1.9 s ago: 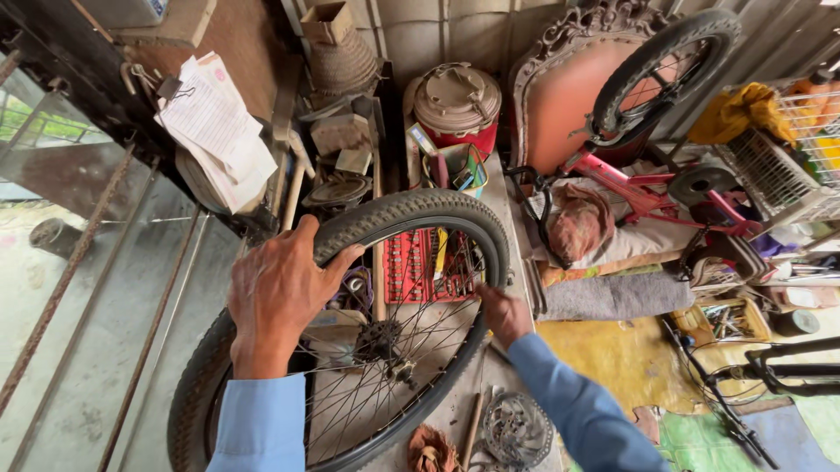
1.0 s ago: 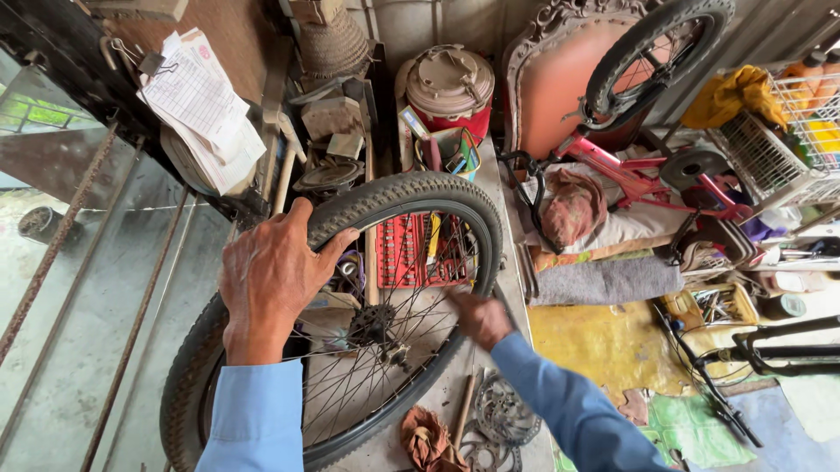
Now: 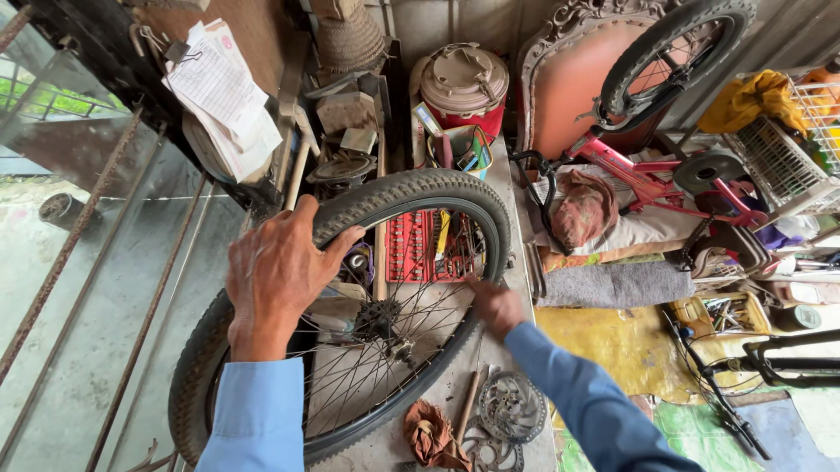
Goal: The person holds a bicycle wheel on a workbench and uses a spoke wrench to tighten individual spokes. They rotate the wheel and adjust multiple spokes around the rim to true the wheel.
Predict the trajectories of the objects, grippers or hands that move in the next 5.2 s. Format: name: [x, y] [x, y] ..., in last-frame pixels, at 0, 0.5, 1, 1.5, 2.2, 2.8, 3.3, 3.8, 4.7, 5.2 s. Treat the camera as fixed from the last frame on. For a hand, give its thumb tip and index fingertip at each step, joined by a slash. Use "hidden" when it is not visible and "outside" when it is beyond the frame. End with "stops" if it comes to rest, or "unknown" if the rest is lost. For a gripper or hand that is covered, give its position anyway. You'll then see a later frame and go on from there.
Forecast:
small spoke wrench: [471, 282] [462, 292] [458, 292] [448, 305] [440, 314] [462, 284] [441, 306] [425, 322] [420, 339] [429, 328]
left hand: [356, 234]/[314, 221] [358, 231]/[316, 221] [357, 233]/[313, 223] [360, 234]/[313, 225] [355, 242]/[310, 230] [357, 240]/[312, 229] [354, 238]/[308, 230] [355, 238]/[310, 233] [344, 249]/[297, 235] [343, 245]/[299, 229]
right hand: [467, 280]/[454, 270] [464, 285]/[445, 264] [461, 287]/[441, 264] [453, 292]/[431, 275] [448, 300]/[418, 290] [464, 279]/[447, 268] [443, 293]/[424, 281] [427, 321]/[410, 304] [419, 324]/[415, 329] [426, 320]/[420, 324]

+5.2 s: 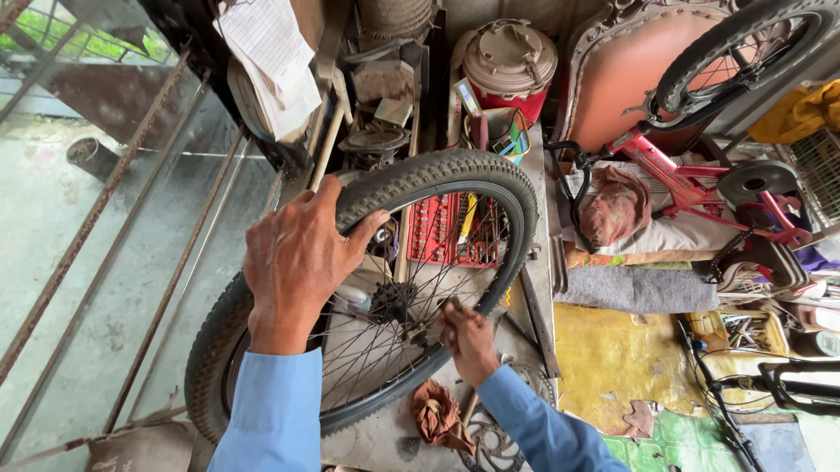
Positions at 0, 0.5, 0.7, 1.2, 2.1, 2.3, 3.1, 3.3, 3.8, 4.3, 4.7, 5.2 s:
large bicycle wheel with knobby black tire: [370, 302] [368, 301] [371, 303] [370, 304] [370, 300] [372, 301] [374, 304] [372, 300] [371, 297] [367, 298] [370, 298] [391, 248]
small spoke wrench: [446, 309] [445, 314] [431, 323] [449, 322] [448, 320] [469, 298] [493, 261] [464, 284] [464, 286] [447, 301] [472, 279] [457, 272]
left hand: [377, 215]/[334, 195] [376, 216]/[326, 203] [378, 218]/[330, 201] [377, 221]/[326, 207] [383, 213]/[336, 192] [385, 216]/[338, 196] [387, 219]/[344, 202] [384, 214]/[339, 192] [381, 211]/[335, 190] [375, 211]/[328, 190] [387, 210]/[345, 194] [386, 183]/[350, 168]
right hand: [444, 302]/[438, 305] [441, 313]/[431, 296] [438, 323]/[419, 301] [444, 321]/[431, 304] [459, 317]/[441, 299] [464, 306]/[450, 286] [491, 257]/[482, 243] [467, 280]/[461, 264] [465, 277]/[459, 266] [452, 291]/[447, 282] [473, 275]/[467, 260] [456, 281]/[452, 254]

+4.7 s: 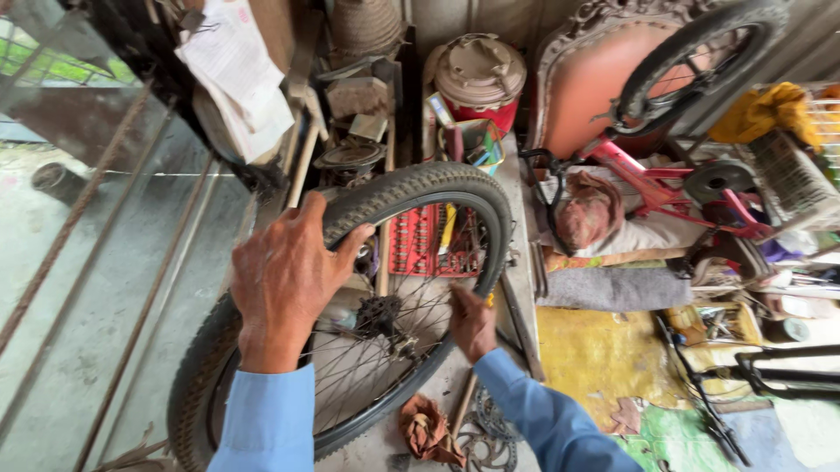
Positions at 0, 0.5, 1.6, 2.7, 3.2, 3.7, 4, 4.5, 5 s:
large bicycle wheel with knobby black tire: [352, 319] [371, 265] [364, 261] [370, 271] stops
small spoke wrench: [454, 290] [439, 284] [436, 281] [445, 290] stops
left hand: [365, 230]/[322, 215] [363, 201]/[326, 187] [346, 199]/[301, 187] [356, 229]/[310, 203] [357, 228]/[309, 203] stops
right hand: [456, 286]/[449, 272] [439, 293]/[434, 267] [434, 282]/[433, 265] [445, 293]/[443, 270] stops

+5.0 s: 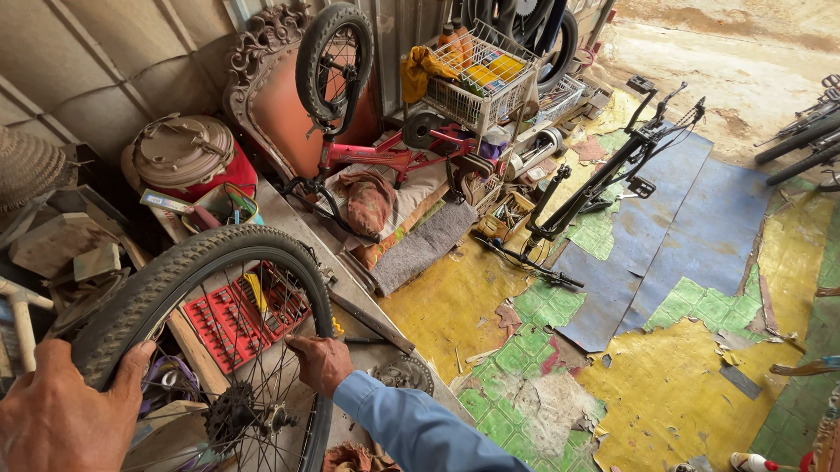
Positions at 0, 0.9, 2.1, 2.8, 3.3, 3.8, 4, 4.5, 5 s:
large bicycle wheel with knobby black tire: [197, 380] [200, 383] [197, 384] [205, 420] [197, 435] stops
small spoke wrench: [289, 341] [291, 342] [291, 343] [312, 324] [323, 311] [314, 311] [314, 326] [319, 311] [314, 305]
left hand: [144, 354]/[68, 379] [143, 350]/[71, 375] [142, 358]/[65, 377] [174, 352]/[99, 367] [177, 363]/[98, 375] [176, 349]/[103, 357] [176, 347]/[108, 361] stops
right hand: [291, 346]/[275, 327] [296, 347]/[277, 328] [299, 349]/[279, 329] [320, 329]/[296, 317] [322, 314]/[301, 308] [319, 312]/[296, 309] [318, 326]/[294, 320] [323, 314]/[299, 310] [315, 308]/[295, 306]

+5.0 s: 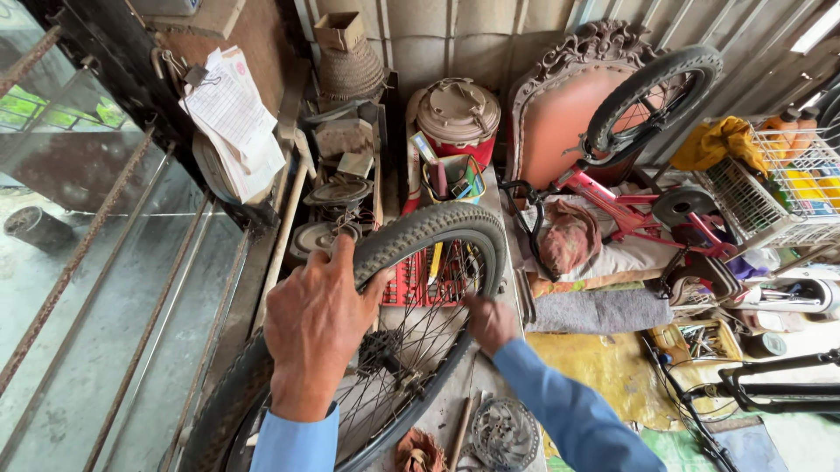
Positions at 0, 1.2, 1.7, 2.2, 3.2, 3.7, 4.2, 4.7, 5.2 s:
large bicycle wheel with knobby black tire: [354, 353] [352, 361] [352, 363] [351, 360] [347, 362] [348, 365] stops
small spoke wrench: [469, 300] [474, 272] [454, 320] [436, 340] [417, 355] [423, 356] [418, 356] [418, 369] [421, 365]
left hand: [382, 273]/[340, 255] [379, 282]/[337, 266] [387, 280]/[343, 264] [380, 274]/[338, 257] [369, 281]/[323, 263] [369, 286]/[323, 261] [371, 289]/[324, 264] stops
right hand: [468, 303]/[454, 289] [478, 277]/[469, 263] [453, 311]/[440, 303] [446, 327]/[426, 314] [418, 352]/[412, 349] [424, 352]/[417, 350] [418, 359]/[410, 347] [421, 370]/[410, 356] [426, 359]/[414, 351]

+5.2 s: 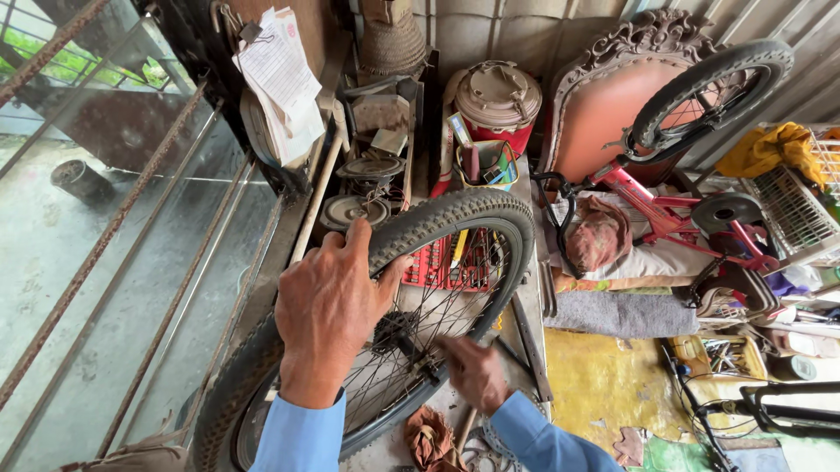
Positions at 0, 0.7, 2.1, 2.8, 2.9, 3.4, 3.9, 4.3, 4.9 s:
small spoke wrench: [438, 344] [424, 346] [474, 262] [455, 294] [479, 259] [489, 252] [500, 269] [452, 301] [446, 311]
right hand: [443, 338]/[432, 329] [431, 347]/[420, 335] [482, 269]/[469, 258] [472, 290]/[449, 282] [489, 263]/[471, 253] [499, 262]/[473, 248] [500, 274]/[490, 265] [456, 301]/[453, 293] [452, 309]/[448, 313]

